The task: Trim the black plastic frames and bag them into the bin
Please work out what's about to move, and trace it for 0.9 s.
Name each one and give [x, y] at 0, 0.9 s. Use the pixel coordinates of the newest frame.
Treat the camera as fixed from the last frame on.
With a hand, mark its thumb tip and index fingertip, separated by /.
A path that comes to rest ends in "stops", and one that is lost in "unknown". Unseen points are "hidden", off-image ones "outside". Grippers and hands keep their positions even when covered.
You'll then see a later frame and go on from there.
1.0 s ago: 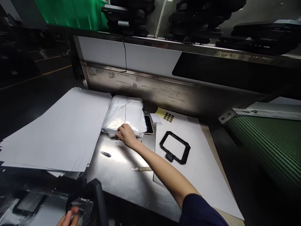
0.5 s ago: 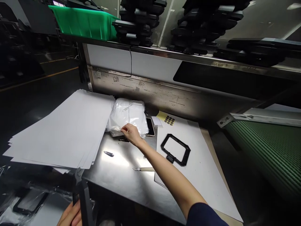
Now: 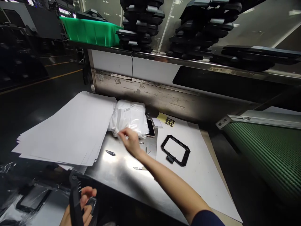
black plastic frame: [76, 201] outside
clear plastic bag: [125, 124] [75, 214]
left hand: [89, 194]/[89, 191] outside
right hand: [118, 134]/[117, 136] [79, 193]/[85, 197]

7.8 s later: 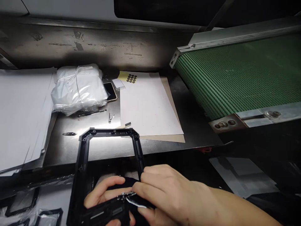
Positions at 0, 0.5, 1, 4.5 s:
black plastic frame: hidden [114, 170] [103, 169] [100, 170]
silver nail clipper: [133, 199] [115, 205] hidden [146, 124]
right hand: [141, 211]/[140, 201] [137, 207]/[128, 202] unknown

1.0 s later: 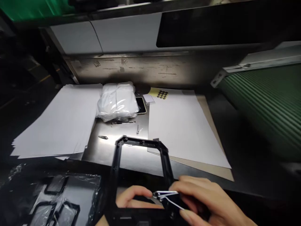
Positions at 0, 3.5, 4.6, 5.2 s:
black plastic frame: [141, 179] [129, 179] [122, 174] [122, 175]
silver nail clipper: hidden [180, 145] [174, 146] [174, 146]
cream-handled craft knife: [150, 141] [150, 141] [130, 150] [129, 152]
left hand: outside/[152, 195] [130, 206]/[130, 205] [115, 179]/[117, 189] [116, 179]/[117, 187]

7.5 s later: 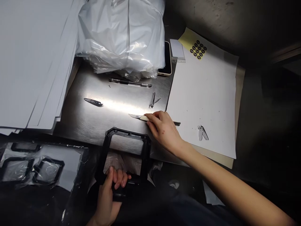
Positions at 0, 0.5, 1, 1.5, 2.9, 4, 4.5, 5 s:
cream-handled craft knife: [153, 120] [150, 116] [150, 116] [153, 116] [148, 135] [147, 135] [159, 138] [155, 139]
right hand: [149, 120]/[146, 113] [120, 134]/[120, 134] [126, 131]/[123, 136] [145, 119]/[140, 115] [141, 135]/[131, 133] [136, 134]/[142, 138] [145, 141]/[141, 141] [150, 145]/[143, 144]

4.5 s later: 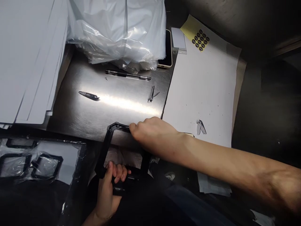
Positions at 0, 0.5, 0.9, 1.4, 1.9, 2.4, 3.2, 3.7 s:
cream-handled craft knife: [158, 132] [154, 133] [148, 131] [141, 138] [150, 134] [152, 133] [146, 129] [143, 132]
right hand: [144, 135]/[139, 136] [149, 140]/[141, 139] [135, 134]/[138, 137] [145, 145]/[135, 140] [161, 139]/[137, 126] [149, 134]/[134, 127] [143, 130]/[141, 135] [138, 133]/[134, 139]

